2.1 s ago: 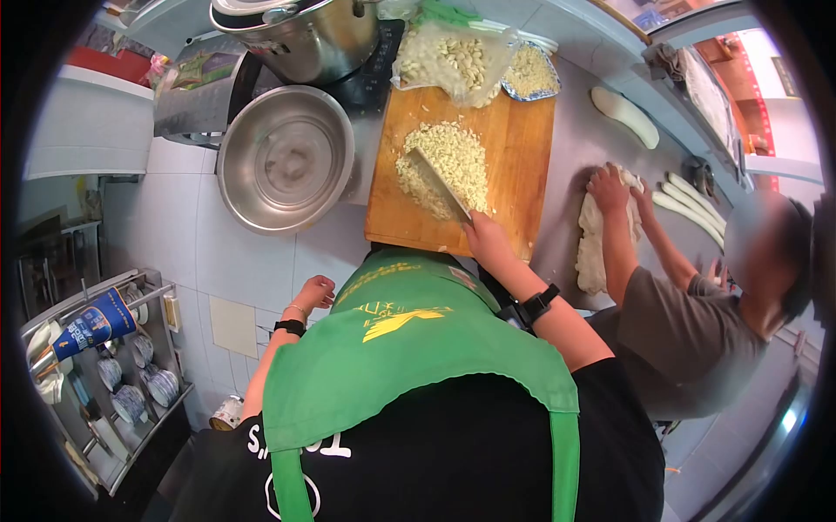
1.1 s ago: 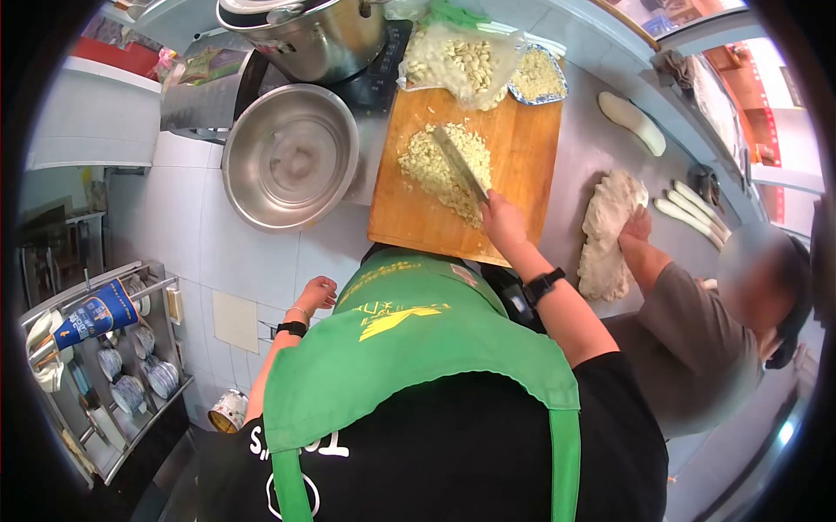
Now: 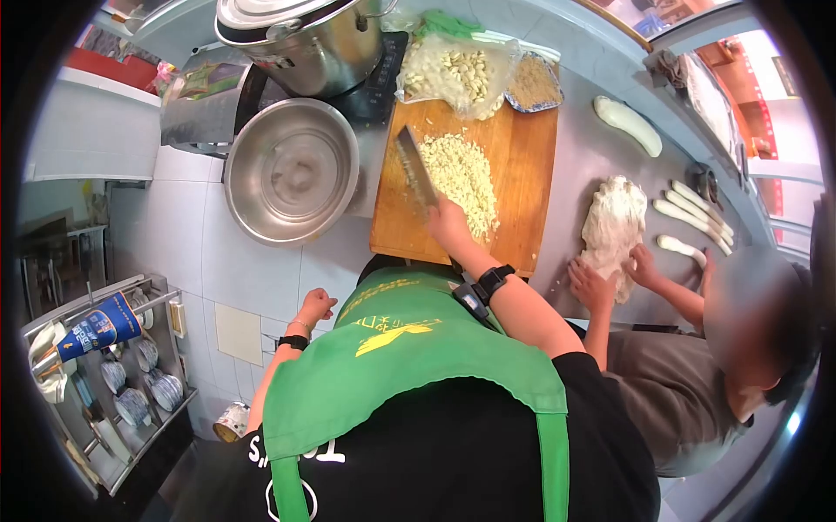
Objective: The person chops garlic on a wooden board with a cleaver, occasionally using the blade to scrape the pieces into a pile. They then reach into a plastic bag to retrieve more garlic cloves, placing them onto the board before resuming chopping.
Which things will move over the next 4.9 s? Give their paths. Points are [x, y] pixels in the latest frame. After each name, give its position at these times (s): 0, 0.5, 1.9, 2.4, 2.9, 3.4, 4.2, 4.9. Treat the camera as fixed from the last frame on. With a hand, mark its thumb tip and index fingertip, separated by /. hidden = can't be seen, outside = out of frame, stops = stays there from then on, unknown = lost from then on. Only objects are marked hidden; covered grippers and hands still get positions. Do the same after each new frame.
steel cleaver: [417, 167] [470, 173] [501, 183] [479, 176] [465, 177] [454, 184] [441, 192] [442, 193]
right hand: [430, 210]/[434, 203] [478, 222]/[484, 217] [499, 225]/[505, 225] [490, 222]/[497, 218] [481, 222]/[486, 217] [476, 226]/[480, 221] [468, 232]/[472, 230] [469, 232]/[473, 228]

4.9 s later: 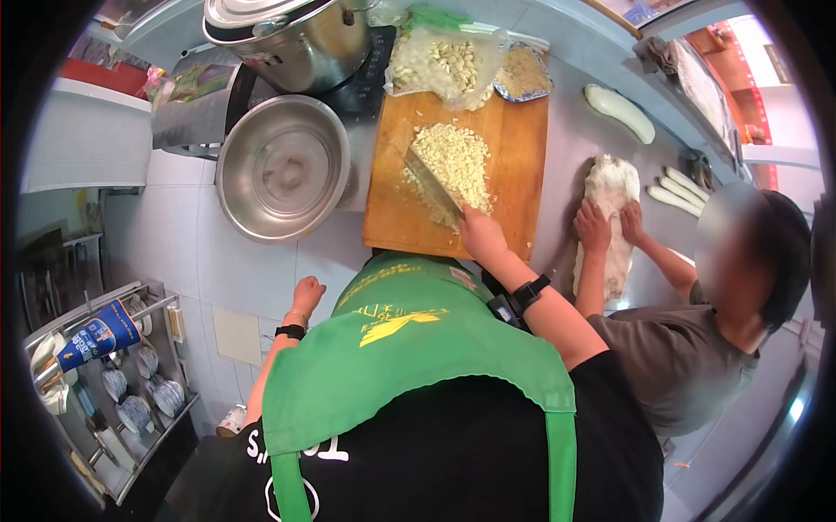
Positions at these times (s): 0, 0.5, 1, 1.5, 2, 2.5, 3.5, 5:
steel cleaver: [434, 184] [452, 176] [474, 170] [491, 174] [492, 173] [472, 165] [440, 173] [456, 169]
left hand: [323, 288]/[314, 292] [326, 288]/[319, 293] [329, 283]/[327, 284] [329, 279]/[328, 279] [324, 280]/[324, 280] [325, 282]/[325, 281] [324, 286]/[327, 283] [323, 292]/[326, 290]
right hand: [462, 222]/[467, 218] [477, 219]/[482, 214] [488, 216]/[496, 208] [503, 220]/[509, 213] [488, 219]/[492, 219] [481, 211]/[487, 210] [463, 216]/[468, 213] [476, 217]/[482, 212]

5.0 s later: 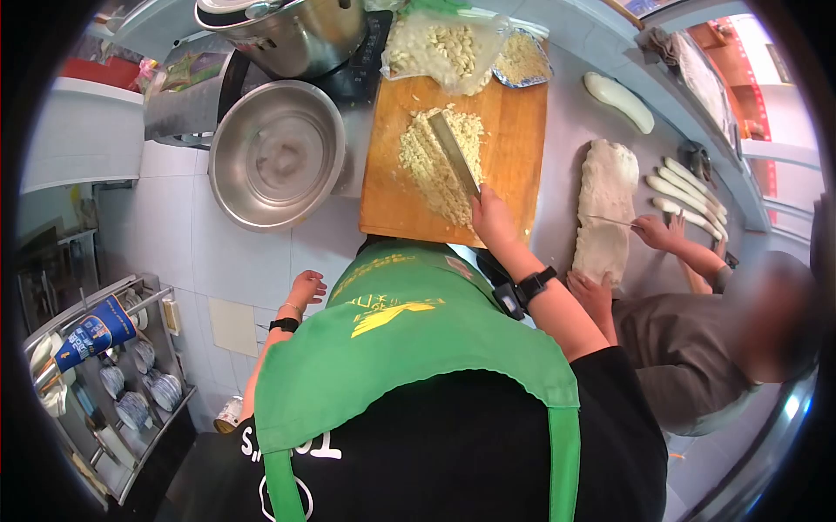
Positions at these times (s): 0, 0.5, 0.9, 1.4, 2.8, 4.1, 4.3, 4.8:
steel cleaver: [453, 154] [468, 156] [495, 132] [447, 136] [434, 158] [457, 138] [451, 138] [447, 144]
pile of chopped garlic: [438, 163] [438, 163] [438, 163] [447, 168] [462, 179] [448, 172] stops
left hand: [318, 280]/[322, 278] [321, 280]/[323, 276] [321, 284]/[324, 280] [323, 291]/[327, 288] [312, 291]/[315, 285] [338, 286]/[341, 280] [337, 281]/[340, 276] [344, 279]/[344, 280]
right hand: [474, 202]/[480, 197] [487, 200]/[494, 193] [521, 172]/[522, 164] [495, 157]/[491, 149] [432, 190]/[435, 188] [473, 185]/[479, 181] stops

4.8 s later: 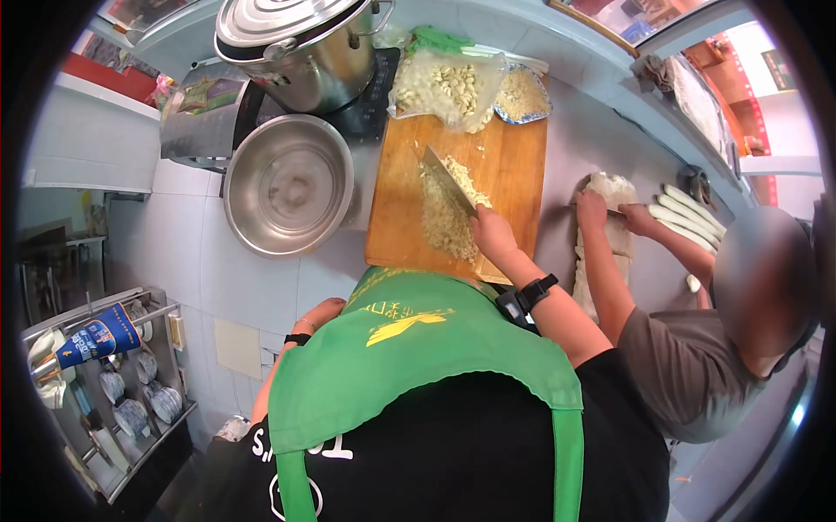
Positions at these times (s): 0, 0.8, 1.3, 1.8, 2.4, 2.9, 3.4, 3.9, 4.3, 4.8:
steel cleaver: [449, 181] [450, 182] [462, 180] [471, 177] [477, 183] [474, 179] [508, 199] [468, 189] [455, 193] [442, 192]
left hand: [349, 308]/[350, 309] [344, 309]/[339, 308] [342, 308]/[335, 310] [342, 299]/[343, 306] [339, 301]/[340, 304] [339, 301]/[341, 302] [337, 301]/[339, 302] [334, 301]/[335, 303] [333, 306]/[334, 308] [334, 310]/[334, 312]
right hand: [474, 221]/[478, 217] [476, 222]/[480, 219] [481, 223]/[487, 218] [486, 223]/[492, 218] [491, 223]/[497, 220] [490, 220]/[496, 218] [510, 240]/[515, 239] [482, 232]/[489, 229] [476, 231]/[482, 226] [470, 228]/[475, 224]

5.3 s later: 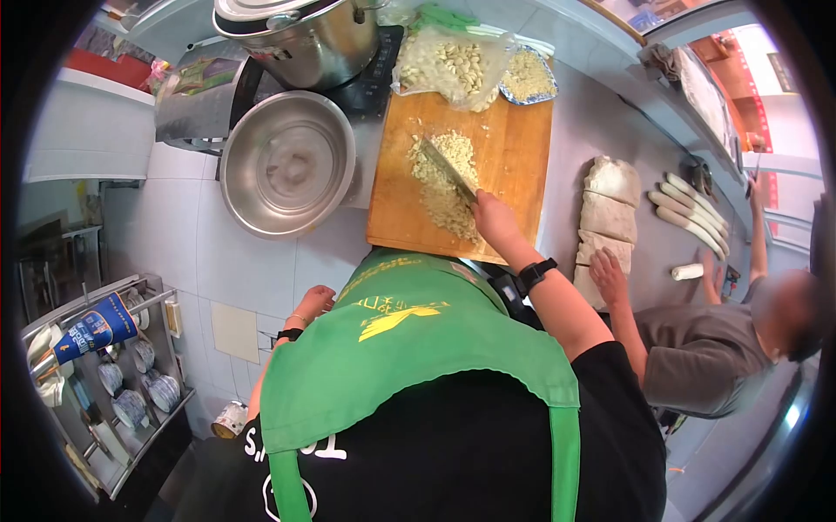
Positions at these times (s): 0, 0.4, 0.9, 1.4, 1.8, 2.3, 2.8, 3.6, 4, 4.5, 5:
steel cleaver: [448, 170] [448, 168] [453, 177] [455, 200] [457, 166] [464, 157] [515, 189] [465, 158] [451, 163] [437, 141] [451, 167]
pile of chopped garlic: [448, 183] [448, 183] [448, 183] [447, 164] [445, 165] [445, 165] [445, 165] [445, 165] [445, 165] [445, 165] [471, 174]
right hand: [477, 204]/[482, 199] [478, 206]/[482, 203] [488, 212]/[490, 207] [497, 210]/[497, 204] [490, 202]/[493, 199] [487, 199]/[492, 195] [513, 228]/[519, 223] [477, 203]/[482, 199] [469, 202]/[474, 199] [450, 187]/[455, 184] [445, 203]/[450, 204]

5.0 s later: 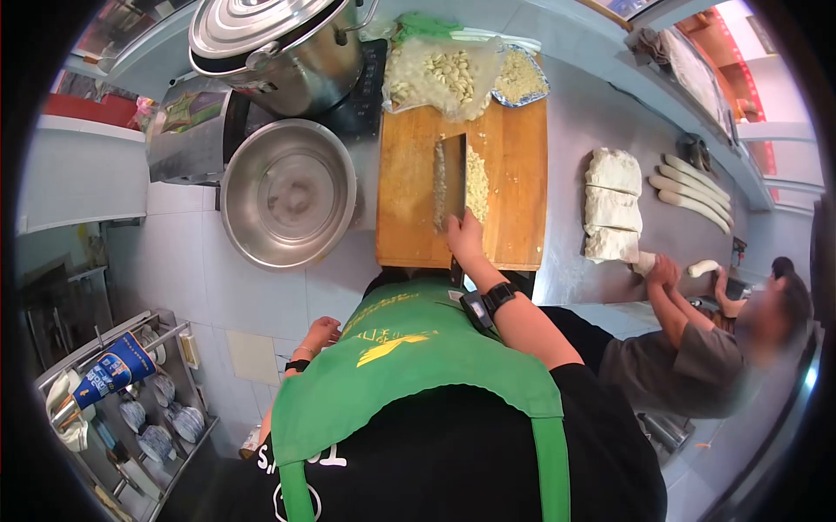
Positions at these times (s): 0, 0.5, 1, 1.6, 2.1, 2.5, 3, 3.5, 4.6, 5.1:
steel cleaver: [452, 180] [474, 182] [487, 178] [475, 183] [477, 182] [475, 191] [478, 192] [475, 195] [472, 197] [481, 174]
left hand: [336, 324]/[339, 324] [338, 304]/[340, 305] [348, 304]/[349, 304] [351, 304]/[346, 307] [351, 295]/[344, 303] [352, 296]/[350, 301] [351, 299]/[350, 300] [349, 299]/[349, 300] [350, 304]/[350, 305] [354, 303]/[354, 305]
right hand: [450, 217]/[456, 217] [497, 221]/[502, 216] [508, 216]/[513, 210] [501, 223]/[505, 218] [504, 224]/[508, 219] [503, 227]/[506, 222] [505, 230]/[508, 225] [502, 234]/[506, 229] [509, 220]/[510, 216] [512, 210]/[514, 206]

